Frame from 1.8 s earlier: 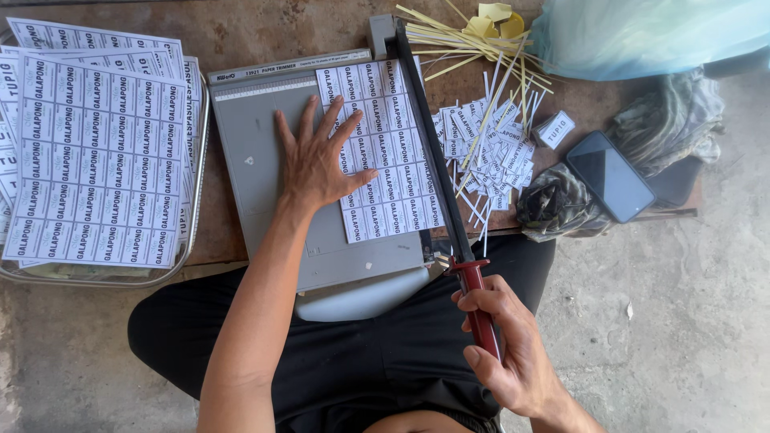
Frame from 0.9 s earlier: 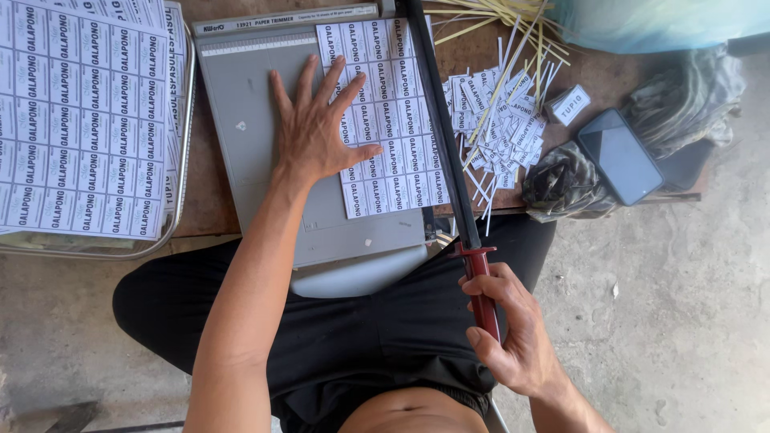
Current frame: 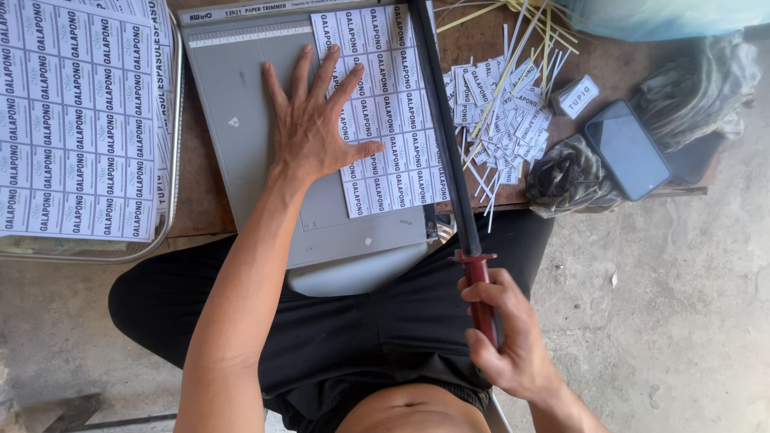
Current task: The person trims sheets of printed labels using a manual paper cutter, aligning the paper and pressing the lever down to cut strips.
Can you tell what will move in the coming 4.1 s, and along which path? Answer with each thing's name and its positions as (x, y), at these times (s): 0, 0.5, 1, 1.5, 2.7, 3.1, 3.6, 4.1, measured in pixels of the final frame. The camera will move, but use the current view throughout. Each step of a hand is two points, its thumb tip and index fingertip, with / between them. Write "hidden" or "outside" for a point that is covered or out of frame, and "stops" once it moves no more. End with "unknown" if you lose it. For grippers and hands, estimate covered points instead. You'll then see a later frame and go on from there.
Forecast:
GALAPONG label sheet: (380, 109) (372, 109) (361, 119) (364, 119) (368, 113) (369, 113) (397, 108) (392, 107)
yellow-backed label strip: hidden hidden (437, 149) (425, 129) hidden hidden hidden hidden
left hand: (387, 156)/(360, 72) (384, 158)/(359, 74) (370, 129)/(337, 67) (369, 126)/(340, 70) (371, 127)/(345, 70) (369, 150)/(355, 70) (400, 145)/(381, 57) (396, 145)/(376, 58)
right hand: (472, 337)/(472, 297) (492, 346)/(476, 306) (431, 205)/(459, 180) (432, 146)/(451, 139) (418, 61)/(433, 10) (494, 119)/(519, 71) (463, 349)/(464, 282) (464, 343)/(468, 282)

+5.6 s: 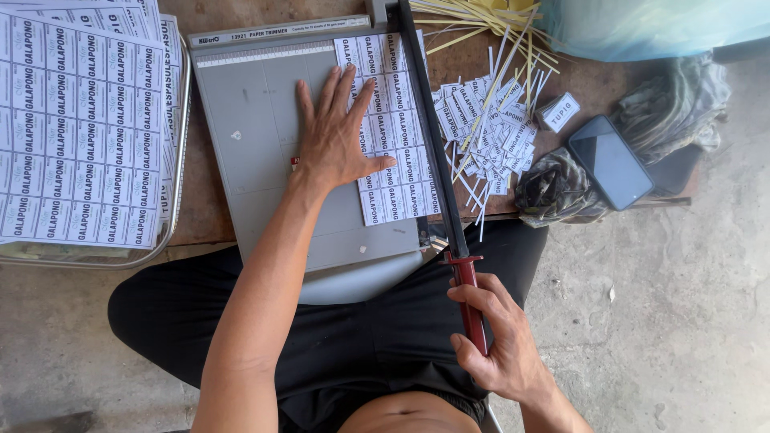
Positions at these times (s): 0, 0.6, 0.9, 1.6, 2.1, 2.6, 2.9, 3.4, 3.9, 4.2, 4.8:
paper cutter blade arm with red handle: (444, 190) (430, 172) (428, 170) (450, 183) stops
GALAPONG label sheet: (389, 127) (393, 134) (373, 125) (361, 139) (359, 137) (361, 139) (364, 137) (372, 138) (371, 137) (375, 142) (389, 139)
yellow-backed label strip: hidden hidden hidden (434, 168) (417, 153) (410, 111) (412, 98) (412, 98) (407, 99) (435, 108) hidden
left hand: (394, 172)/(369, 86) (395, 173)/(371, 87) (389, 173)/(362, 84) (377, 151)/(345, 95) (373, 145)/(345, 91) (368, 147)/(346, 95) (369, 145)/(350, 94) (373, 141)/(354, 90) (376, 138)/(357, 89) (377, 147)/(358, 95) (384, 162)/(366, 84)
right hand: (455, 341)/(455, 289) (430, 314)/(433, 286) (443, 318)/(446, 290) (426, 209)/(455, 192) (418, 168)/(434, 162) (422, 128)/(425, 121) (470, 139)/(476, 125) (445, 105)/(447, 86) (422, 104)/(428, 79) (450, 87)/(457, 58) (499, 197)/(519, 169)

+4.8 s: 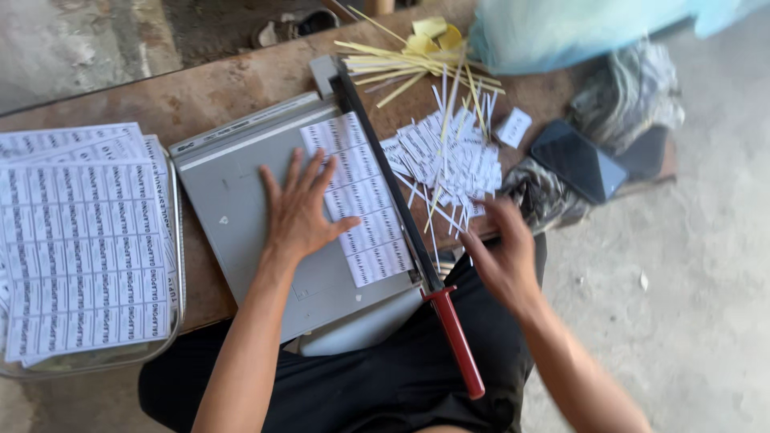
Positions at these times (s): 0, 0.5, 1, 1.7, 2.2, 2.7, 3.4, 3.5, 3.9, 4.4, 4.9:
GALAPONG label sheet: (357, 198) (364, 185) (365, 183) (367, 182) (365, 179) (349, 186) (336, 193) (338, 193) (331, 192) (339, 197) (339, 190)
yellow-backed label strip: hidden hidden hidden hidden hidden (383, 182) (376, 176) (376, 174) (363, 158) hidden hidden
left hand: (358, 220)/(326, 157) (372, 209)/(338, 145) unknown
right hand: (463, 234)/(476, 203) (436, 383)/(434, 335) (440, 382)/(437, 335) (429, 371)/(438, 334) (436, 350)/(438, 330) (498, 356)/(473, 323) (382, 221)/(390, 214) (379, 212)/(387, 208) (375, 169)/(383, 149) (387, 165)/(379, 119) (424, 244)/(410, 197)

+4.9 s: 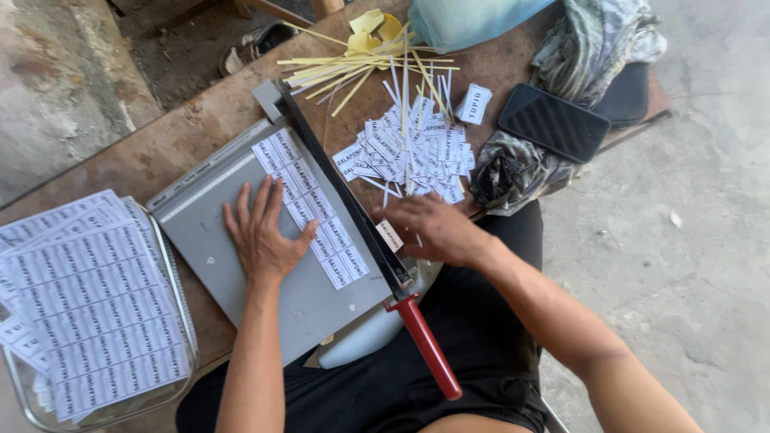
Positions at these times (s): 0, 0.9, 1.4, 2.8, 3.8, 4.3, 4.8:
paper cutter blade arm with red handle: (365, 238) (341, 245) (344, 242) (368, 227) (369, 221) stops
GALAPONG label sheet: (310, 209) (331, 190) (332, 190) (324, 188) (294, 238) stops
yellow-backed label strip: hidden hidden hidden hidden (338, 213) (330, 193) (362, 158)
left hand: (316, 223)/(277, 183) (342, 218)/(297, 167) (345, 218)/(299, 167) (363, 245)/(304, 196) (328, 259)/(302, 244) (328, 258)/(301, 241) (318, 255)/(302, 240)
right hand: (402, 244)/(376, 203) (409, 383)/(395, 324) (403, 369)/(399, 327) (424, 341)/(420, 313) (366, 247)/(374, 239) (337, 204)/(347, 184) (354, 158)/(358, 148)

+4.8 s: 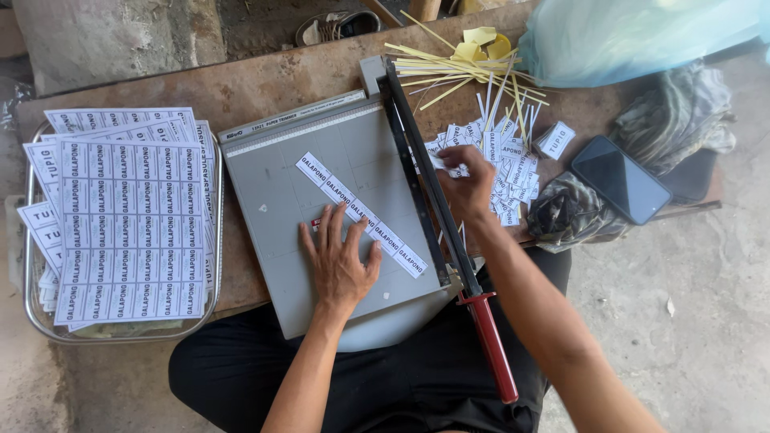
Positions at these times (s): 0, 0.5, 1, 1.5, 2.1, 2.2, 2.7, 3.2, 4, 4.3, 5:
paper cutter blade arm with red handle: (450, 229) (450, 229) (450, 229) (435, 224) stops
GALAPONG label sheet: (362, 215) (359, 212) (349, 192) (355, 179) (342, 184) (341, 180) (373, 169) (371, 168) (361, 171) (388, 159) (383, 154)
left hand: (379, 243)/(365, 223) (380, 241)/(386, 221) (392, 196)/(379, 183) (391, 181)/(381, 167) (390, 181)/(381, 165) (388, 181)/(380, 167) (391, 176)/(387, 167) (392, 173)/(387, 166) (371, 178)/(367, 168) (384, 171)/(379, 164) (389, 164)/(383, 156)
right hand: (436, 163)/(445, 155) (409, 127)/(409, 98) (503, 321)/(496, 256) (449, 350)/(454, 326) (462, 350)/(459, 323) (468, 358)/(463, 326) (459, 357)/(457, 323) (460, 354)/(458, 323) (470, 355)/(465, 320) (490, 317)/(481, 283) (447, 194)/(450, 175)

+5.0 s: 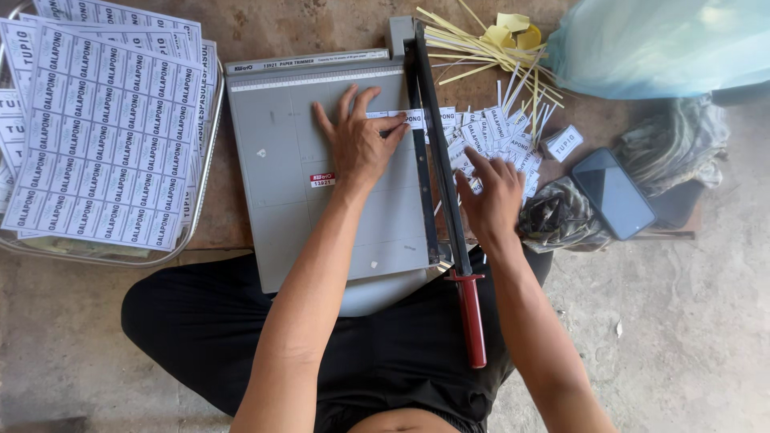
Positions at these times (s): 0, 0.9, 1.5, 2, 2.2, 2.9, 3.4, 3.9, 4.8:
paper cutter blade arm with red handle: (448, 195) (445, 199) (456, 196) (446, 197) (447, 198) (444, 194) (438, 184) (448, 198) (428, 200)
GALAPONG label sheet: (403, 120) (406, 121) (393, 125) (419, 114) (422, 111) (421, 109) (405, 109) (415, 196) hidden
left hand: (407, 131)/(402, 122) (409, 133)/(402, 124) (391, 135)/(392, 121) (412, 128)/(404, 125) (415, 121)/(406, 117) (414, 121)/(406, 118) (415, 119)/(407, 115) (413, 222)/(415, 212) (299, 266)/(326, 243)
right hand: (462, 173)/(469, 154) (450, 329)/(447, 311) (467, 330)/(455, 307) (447, 331)/(441, 310) (446, 331)/(442, 311) (446, 328)/(440, 309) (444, 317)/(439, 299) (439, 209)/(450, 182) (418, 295)/(464, 267)

